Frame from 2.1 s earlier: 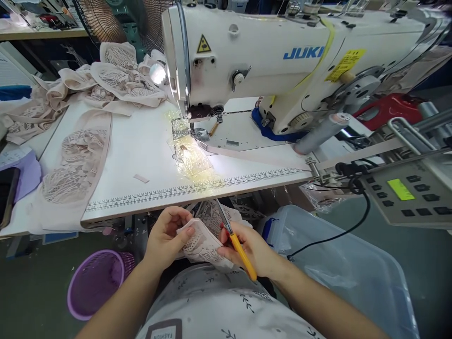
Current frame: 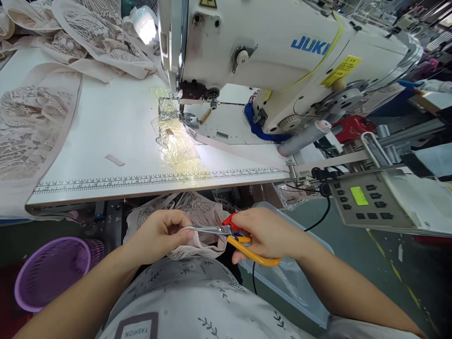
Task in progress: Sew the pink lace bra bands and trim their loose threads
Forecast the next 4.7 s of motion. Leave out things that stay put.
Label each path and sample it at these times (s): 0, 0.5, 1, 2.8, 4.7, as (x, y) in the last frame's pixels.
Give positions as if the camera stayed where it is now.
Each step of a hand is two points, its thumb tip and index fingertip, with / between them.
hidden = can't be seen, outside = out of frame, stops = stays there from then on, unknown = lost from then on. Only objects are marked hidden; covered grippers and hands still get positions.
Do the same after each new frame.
scissors with orange and red handles: (230, 234) (229, 234) (198, 265) hidden (189, 227)
pink lace bra: (192, 234) (192, 233) (186, 228) (157, 241) (157, 244)
pink lace bra: (28, 132) (28, 132) (28, 132) (28, 132) (86, 183)
left hand: (196, 232)/(186, 241) (196, 232)/(186, 240) (190, 218)/(180, 225) (131, 225)/(129, 225) (116, 228)/(131, 215)
right hand: (228, 264)/(244, 239) (224, 257)/(247, 241) (202, 254)/(208, 256) unknown

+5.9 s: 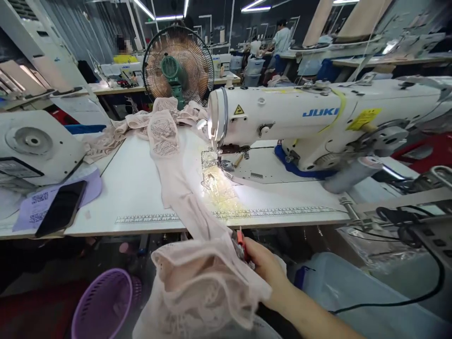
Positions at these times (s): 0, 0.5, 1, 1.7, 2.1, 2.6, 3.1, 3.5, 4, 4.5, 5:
scissors with orange and red handles: (273, 286) (301, 262) (269, 257) (237, 254) (240, 257) (234, 250) (227, 251) (228, 246) (256, 303) (247, 289) (248, 284)
pink lace bra: (199, 263) (228, 285) (166, 287) (200, 277) (243, 289) (239, 284) (234, 285) (233, 284) (236, 265) stops

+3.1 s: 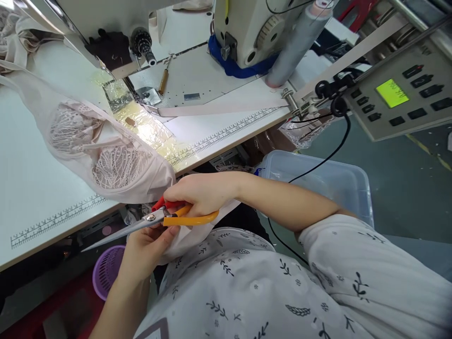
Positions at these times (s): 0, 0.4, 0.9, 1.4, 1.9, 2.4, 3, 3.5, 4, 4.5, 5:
scissors with orange and red handles: (162, 216) (161, 211) (212, 233) (202, 229) (203, 223) (214, 231) (249, 182) (190, 233) (213, 231) (223, 204) (221, 198)
pink lace bra: (187, 235) (184, 236) (186, 216) (185, 217) (185, 218) (193, 233) (179, 227) (180, 234) (169, 240) (195, 234) (195, 229)
left hand: (178, 226)/(176, 222) (171, 224)/(173, 226) (169, 220)/(169, 228) (177, 220)/(174, 231) (177, 219)/(175, 229) (190, 242)/(194, 237) (159, 242)/(161, 245) (164, 249)/(163, 253) (140, 246)/(144, 237) (194, 218)/(192, 195) (200, 212)/(208, 215)
right hand: (183, 221)/(184, 209) (178, 219)/(179, 210) (212, 255)/(224, 244) (201, 252)/(216, 238) (197, 241)/(217, 232) (205, 233)/(218, 230) (231, 188)/(233, 187) (198, 237)/(200, 233) (213, 237)/(220, 232) (201, 222)/(206, 207) (205, 208)/(203, 200)

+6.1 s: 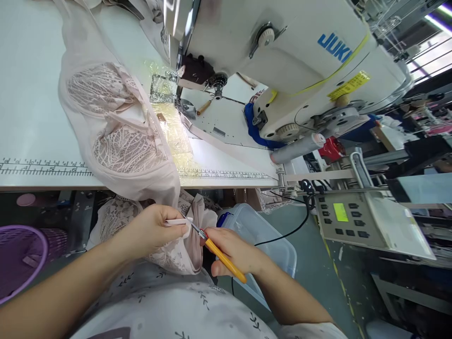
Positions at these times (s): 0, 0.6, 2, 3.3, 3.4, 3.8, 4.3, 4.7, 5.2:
pink lace bra: (177, 250) (175, 249) (179, 245) (184, 249) (184, 248) (186, 253) (187, 253) stops
left hand: (189, 229)/(170, 235) (191, 227)/(170, 236) (176, 234)/(180, 237) (176, 235)/(187, 243) (177, 235)/(187, 244) (180, 242)/(185, 252) (182, 243)/(183, 256) (184, 243)/(183, 256) (184, 244)/(184, 260)
right hand: (216, 274)/(209, 251) (214, 276)/(211, 249) (201, 264)/(218, 243) (208, 252)/(215, 243) (208, 251)/(215, 242) (208, 255)/(215, 244) (207, 268)/(217, 250) (203, 261)/(215, 252) (209, 260)/(219, 257)

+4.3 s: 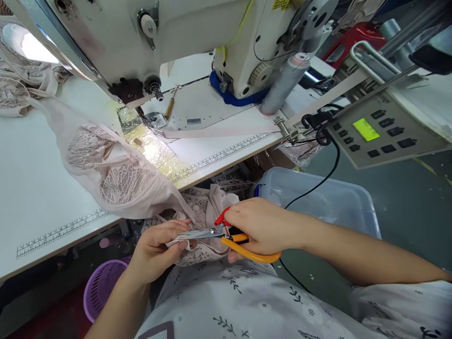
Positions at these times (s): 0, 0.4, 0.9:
right hand: (229, 253)/(236, 232) (224, 247)/(237, 235) (232, 244)/(242, 238)

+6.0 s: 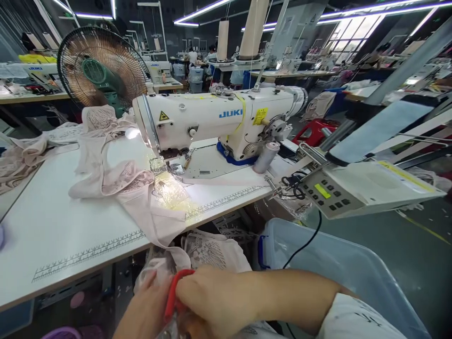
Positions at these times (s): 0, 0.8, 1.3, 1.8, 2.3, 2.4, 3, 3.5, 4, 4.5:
scissors with orange and red handles: (177, 315) (195, 259) (191, 248) (187, 250) (213, 240) (225, 253) (215, 289) (220, 283) (205, 281) (251, 247)
pink lace bra: (168, 288) (184, 301) (202, 290) (202, 289) (195, 290) (196, 287) (189, 302) (192, 298) (193, 307) (200, 290)
right hand: (197, 338)/(187, 314) (209, 266)/(212, 258) (208, 259)/(213, 247) (206, 259)/(210, 248) (208, 271)/(218, 249) (220, 287)/(228, 259) (218, 319)/(228, 302) (216, 305)/(235, 291) (212, 292)/(218, 278) (241, 252)/(251, 254)

